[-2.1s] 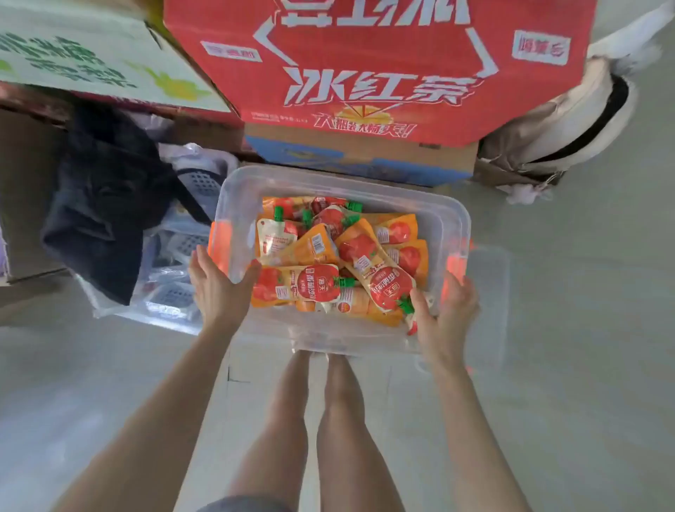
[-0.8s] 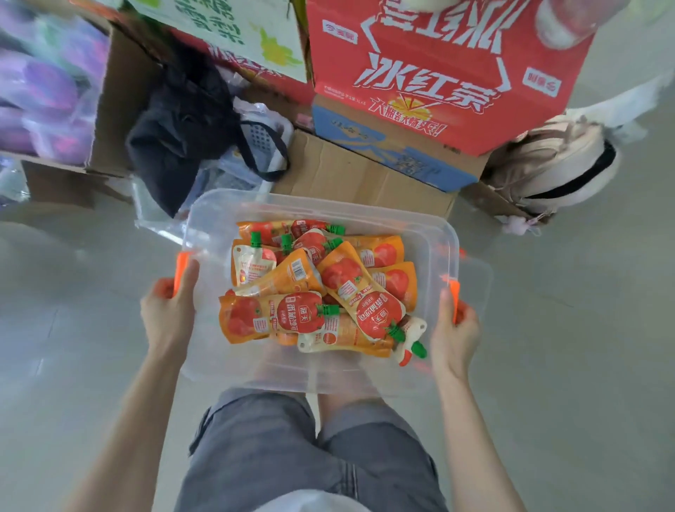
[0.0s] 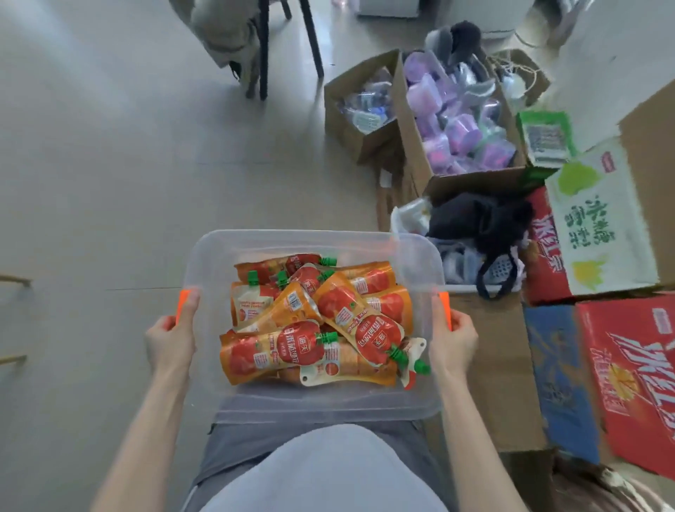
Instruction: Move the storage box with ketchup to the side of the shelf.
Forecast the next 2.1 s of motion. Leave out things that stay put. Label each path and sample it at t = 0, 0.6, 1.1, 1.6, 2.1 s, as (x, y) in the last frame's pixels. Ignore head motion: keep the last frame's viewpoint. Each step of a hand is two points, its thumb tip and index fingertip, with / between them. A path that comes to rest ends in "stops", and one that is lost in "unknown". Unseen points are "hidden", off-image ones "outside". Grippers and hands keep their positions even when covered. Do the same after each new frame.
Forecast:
clear plastic storage box with orange latches: (314, 322) (97, 255) outside outside outside
left hand: (195, 288)/(186, 328) outside outside outside outside
right hand: (439, 295)/(439, 309) (194, 165)/(215, 180) outside/(31, 48) outside outside

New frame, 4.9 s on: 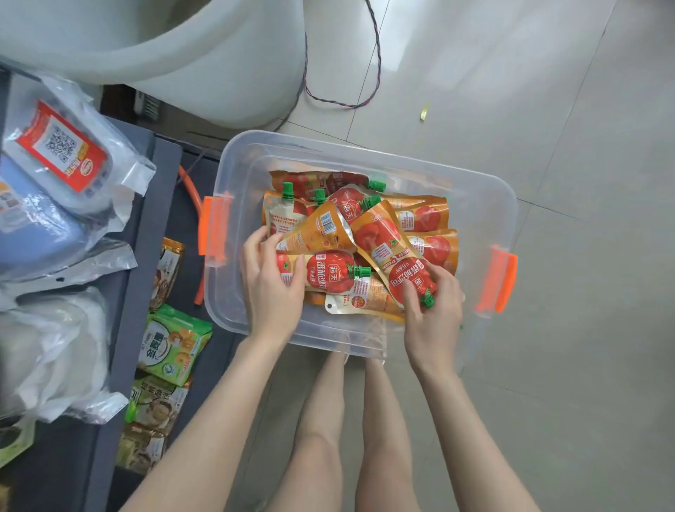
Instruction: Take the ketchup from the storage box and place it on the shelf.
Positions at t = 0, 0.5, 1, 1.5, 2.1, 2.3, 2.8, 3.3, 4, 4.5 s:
ketchup pouch with green cap: (314, 234) (320, 237) (309, 225) (285, 444) hidden hidden hidden hidden hidden hidden
ketchup pouch with green cap: (391, 253) (379, 260) (400, 262) (421, 403) hidden hidden hidden hidden hidden hidden
left hand: (302, 253)/(282, 233) (337, 240)/(315, 234) (313, 191)/(302, 188) (309, 440)/(270, 380) unknown
right hand: (406, 276)/(425, 262) (367, 257)/(386, 257) (387, 288)/(407, 242) (431, 460)/(429, 373) unknown

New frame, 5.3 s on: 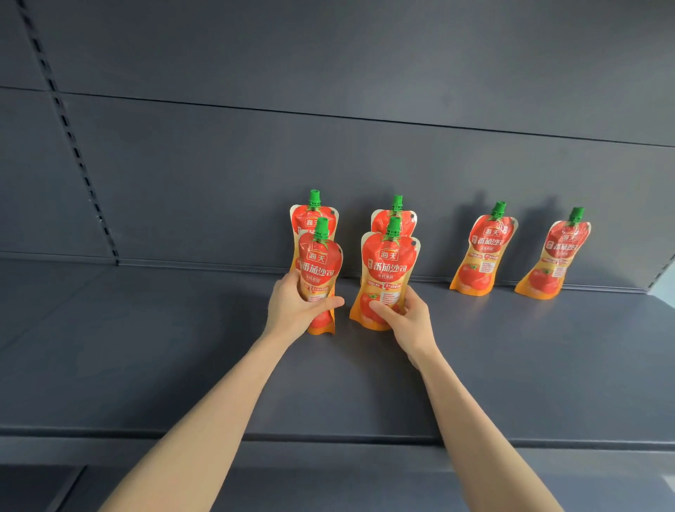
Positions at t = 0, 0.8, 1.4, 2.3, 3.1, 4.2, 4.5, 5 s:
ketchup pouch with green cap: (319, 283) (310, 268) (311, 266) (311, 262) (312, 227) stops
ketchup pouch with green cap: (385, 280) (367, 271) (363, 266) (363, 264) (307, 275) stops
ketchup pouch with green cap: (394, 221) (394, 221) (394, 221) (394, 221) (394, 221) (364, 251) stops
left hand: (344, 294)/(316, 271) (323, 282)/(303, 266) (319, 286)/(308, 266) (315, 278)/(284, 263) (304, 272)/(304, 260) (307, 288)/(301, 275) stops
right hand: (371, 298)/(382, 283) (356, 287)/(374, 268) (353, 282)/(367, 268) (353, 280)/(371, 264) (346, 292)/(357, 279) (357, 267)/(369, 259) stops

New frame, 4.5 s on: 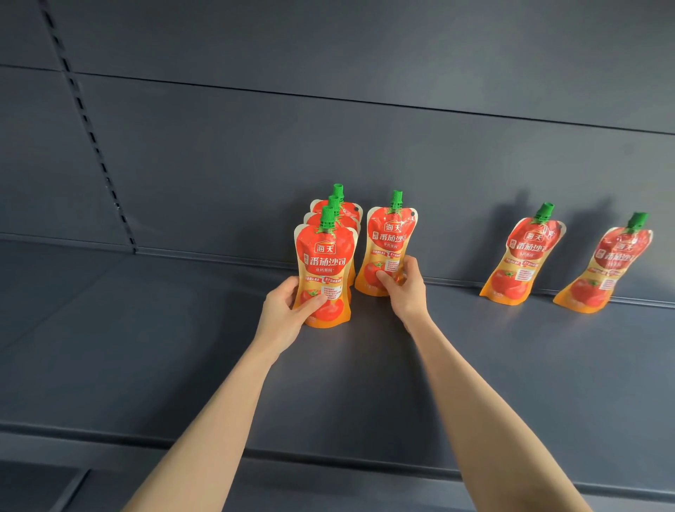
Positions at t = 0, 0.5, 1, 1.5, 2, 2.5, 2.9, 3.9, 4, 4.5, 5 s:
left hand: (326, 292)/(319, 276) (327, 294)/(319, 279) (332, 307)/(329, 291) outside outside outside outside outside outside outside outside
right hand: (380, 269)/(393, 259) (378, 268)/(395, 258) (419, 298)/(427, 283) outside outside outside outside outside outside outside outside

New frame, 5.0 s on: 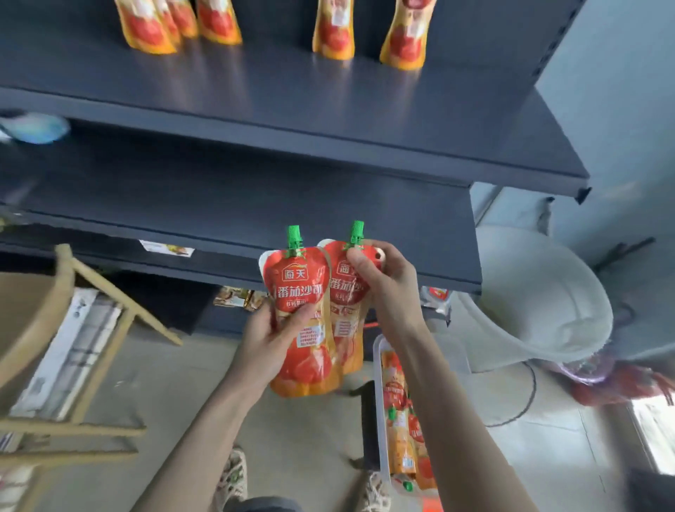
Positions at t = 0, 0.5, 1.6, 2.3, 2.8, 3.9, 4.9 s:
ketchup pouch with green cap: (301, 320) (85, 159) (122, 8) (139, 13) outside outside outside
ketchup pouch with green cap: (346, 301) (155, 153) (171, 2) (179, 8) (141, 14) (104, 6) (104, 6)
left hand: (317, 302)/(310, 293) (71, 126)/(91, 133) (121, 12)/outside (129, 28)/(123, 11) outside (127, 63)/(134, 48) (431, 378)/(437, 376)
right hand: (348, 253)/(350, 250) (136, 141)/(157, 136) outside (173, 34)/(188, 20) (144, 42)/(148, 25) (182, 79)/(192, 72) (468, 412)/(468, 408)

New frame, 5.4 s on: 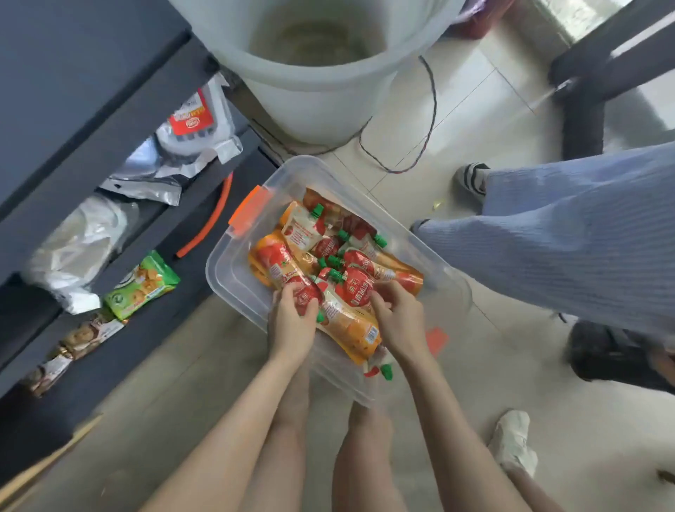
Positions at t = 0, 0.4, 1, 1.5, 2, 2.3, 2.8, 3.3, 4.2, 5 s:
ketchup pouch with green cap: (286, 270) (286, 270) (293, 264) (307, 256) outside hidden hidden hidden hidden hidden
ketchup pouch with green cap: (364, 293) (364, 293) (369, 296) (380, 289) (275, 482) hidden hidden hidden hidden hidden
left hand: (315, 296)/(304, 283) (306, 275)/(272, 264) (320, 270)/(307, 232) (325, 244)/(299, 250) outside unknown
right hand: (371, 289)/(369, 282) (359, 299)/(371, 278) (362, 299)/(378, 283) (367, 284)/(377, 275) outside/(237, 456) unknown

